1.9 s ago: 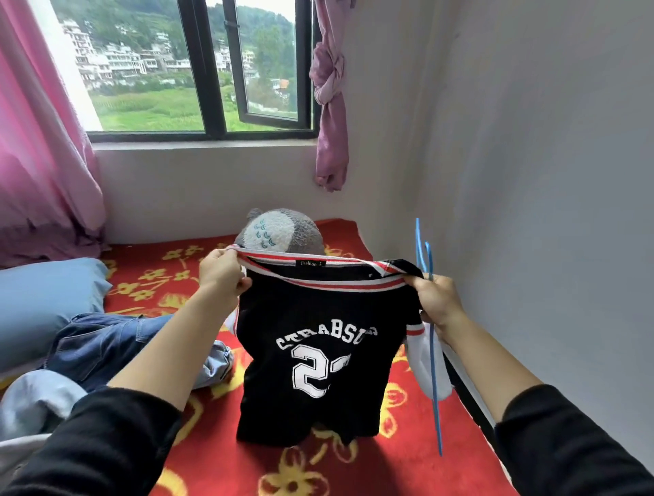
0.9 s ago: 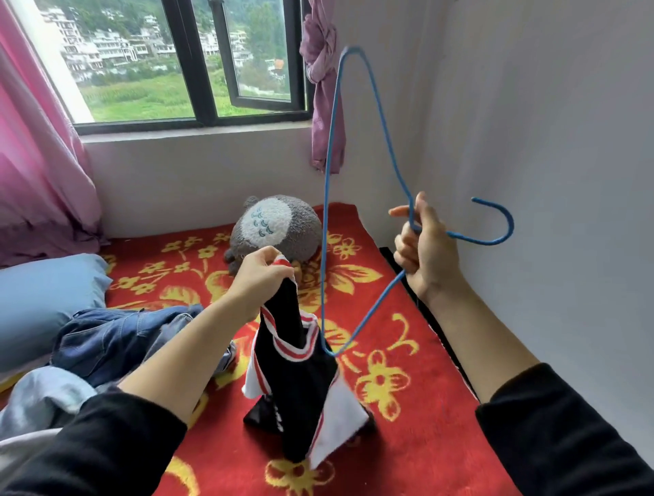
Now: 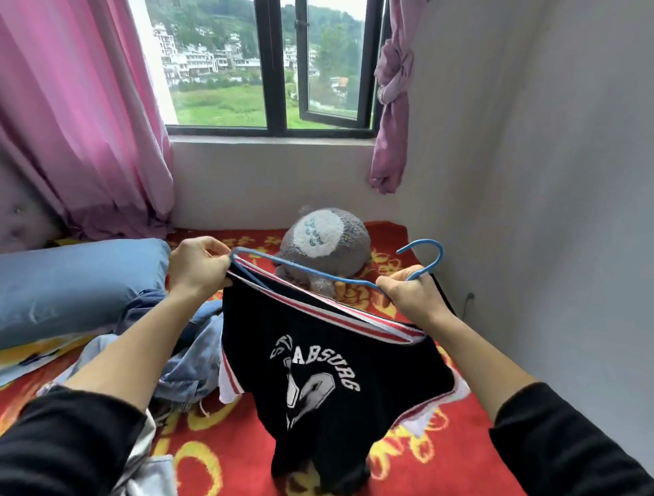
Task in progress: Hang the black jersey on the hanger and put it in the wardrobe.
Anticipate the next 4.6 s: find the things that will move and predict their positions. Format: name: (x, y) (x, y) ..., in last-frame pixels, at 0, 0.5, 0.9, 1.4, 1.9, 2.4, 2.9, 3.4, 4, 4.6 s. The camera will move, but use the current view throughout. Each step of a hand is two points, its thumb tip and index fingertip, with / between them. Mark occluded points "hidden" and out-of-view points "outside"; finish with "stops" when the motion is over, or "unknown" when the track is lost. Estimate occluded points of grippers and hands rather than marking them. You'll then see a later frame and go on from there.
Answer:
black number 23 jersey: (327, 384) (318, 371) (288, 357) (82, 491) outside hidden hidden hidden hidden hidden
blue wire hanger: (353, 286) (329, 243) (267, 196) outside hidden hidden hidden hidden hidden hidden
left hand: (225, 258)/(231, 255) (226, 239)/(235, 233) (155, 235)/(128, 263) unknown
right hand: (378, 284)/(383, 307) (322, 222)/(331, 244) (249, 172)/(270, 191) (62, 240)/(80, 205) outside unknown

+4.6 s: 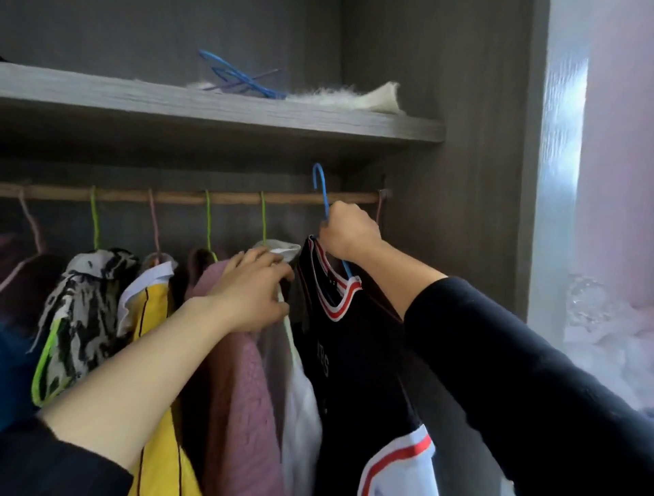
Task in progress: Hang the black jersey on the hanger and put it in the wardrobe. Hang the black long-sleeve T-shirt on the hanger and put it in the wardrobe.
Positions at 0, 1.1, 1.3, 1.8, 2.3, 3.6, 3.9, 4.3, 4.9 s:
black number 23 jersey: (363, 384) (352, 361) (396, 395) stops
blue wire hanger: (332, 240) (309, 248) (312, 247) (312, 247) (312, 247) hidden hidden hidden hidden
pink wire hanger: (380, 225) (380, 225) (381, 257) (379, 267) (390, 276) hidden hidden hidden hidden
left hand: (288, 301)/(297, 270) (273, 229)/(270, 186) (275, 226)/(270, 185) (276, 226)/(269, 184) (284, 229)/(271, 188) unknown
right hand: (324, 223)/(327, 220) (298, 232)/(305, 238) (345, 222)/(351, 221) (361, 233)/(365, 234) (360, 224)/(358, 227) unknown

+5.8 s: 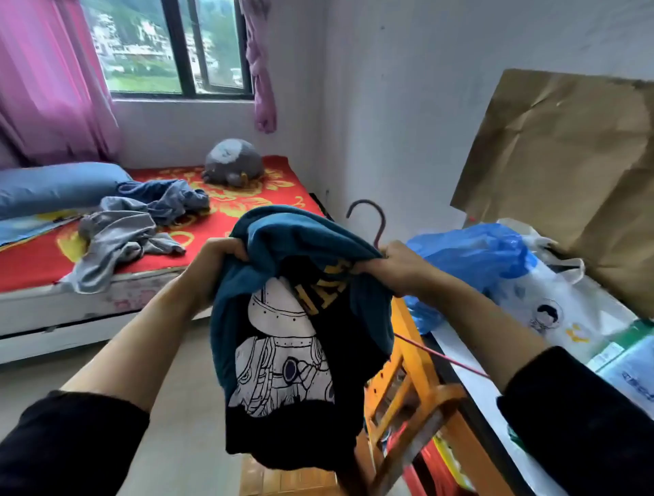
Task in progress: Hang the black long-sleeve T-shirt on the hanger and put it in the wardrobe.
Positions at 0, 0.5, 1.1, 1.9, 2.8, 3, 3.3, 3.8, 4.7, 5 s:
pink wire hanger: (383, 281) (237, 273) (109, 263) (47, 334) (95, 282) (90, 294) (75, 299) (40, 298) (96, 221) (35, 195)
black and teal long-sleeve T-shirt: (301, 332) (191, 332) (89, 327) outside (50, 354) (56, 355) (33, 368) (62, 371) (60, 366) (30, 382)
left hand: (249, 261)/(269, 256) (138, 291)/(143, 311) (63, 319)/(47, 306) outside outside outside outside (9, 364)/(2, 377) (17, 242)/(35, 247) outside/(18, 249)
right hand: (349, 269)/(360, 277) (178, 207)/(174, 216) (81, 199)/(68, 204) outside/(3, 321) (64, 263)/(72, 268) (35, 291)/(65, 292) (23, 282)/(14, 287) outside (125, 182)/(110, 193) (90, 179)/(65, 204)

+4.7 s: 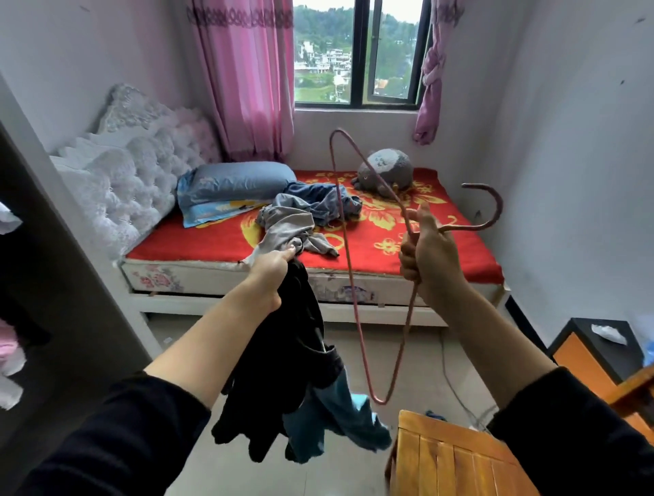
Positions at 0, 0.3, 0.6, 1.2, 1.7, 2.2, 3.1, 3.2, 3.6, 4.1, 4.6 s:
black number 23 jersey: (10, 251) (10, 251) (10, 251) (10, 251) (10, 251) (10, 251) (10, 251) (10, 251) outside outside outside
pink wire hanger: (378, 245) (351, 216) (307, 276) (321, 286) (295, 241) (253, 200) (39, 138) (22, 128) outside outside outside
black and teal long-sleeve T-shirt: (291, 368) (277, 380) (283, 375) (313, 363) (290, 364) (273, 334) (108, 224) (93, 215) (64, 180) outside outside
left hand: (296, 249)/(300, 253) (286, 248)/(300, 257) (242, 237)/(249, 231) (183, 267)/(191, 264) (195, 245)/(198, 258) (179, 232)/(183, 246) outside outside outside outside outside
right hand: (420, 209)/(400, 219) (395, 204)/(382, 231) (337, 269)/(334, 304) (328, 273)/(345, 305) (292, 216)/(305, 235) (249, 192)/(261, 209) (42, 132)/(46, 134) (29, 123)/(34, 125) outside outside outside

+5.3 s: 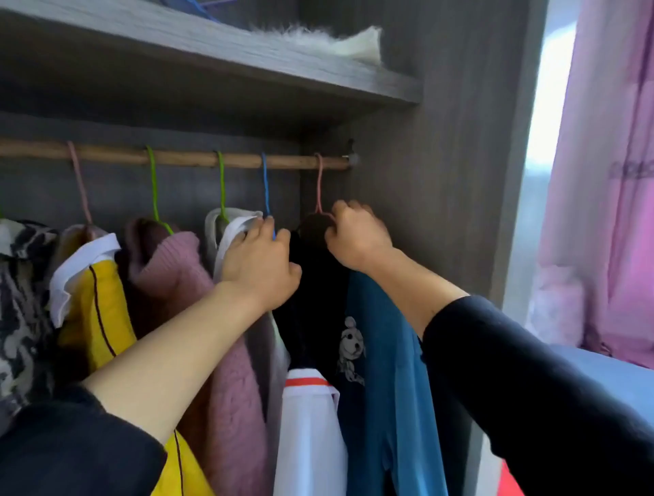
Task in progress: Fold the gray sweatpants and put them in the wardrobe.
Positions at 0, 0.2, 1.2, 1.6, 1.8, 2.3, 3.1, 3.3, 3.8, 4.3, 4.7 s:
black number 23 jersey: (301, 378) (333, 487) hidden hidden hidden hidden hidden hidden hidden hidden hidden
black and teal long-sleeve T-shirt: (373, 353) (389, 416) hidden hidden hidden hidden hidden hidden hidden hidden hidden
left hand: (295, 258)/(284, 228) (311, 302)/(305, 271) outside outside outside outside outside outside outside unknown
right hand: (329, 227)/(334, 215) (359, 283)/(363, 260) unknown

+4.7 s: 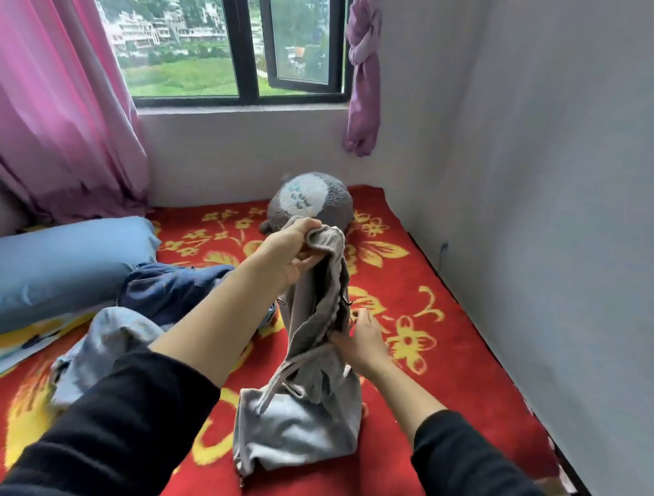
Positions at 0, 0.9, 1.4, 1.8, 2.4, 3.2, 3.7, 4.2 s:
gray sweatpants: (312, 358) (339, 330) (320, 229) (307, 132) (367, 214) (365, 387) (352, 402) (352, 393)
left hand: (321, 224)/(317, 226) (222, 237)/(231, 235) (225, 133)/(238, 134) (209, 9)/(206, 13) (279, 183)/(273, 178) outside outside outside
right hand: (330, 332)/(350, 323) (448, 231)/(445, 224) (406, 127)/(386, 135) outside/(385, 5) (466, 169)/(448, 171) (468, 494)/(446, 458) outside (447, 443)/(448, 438)

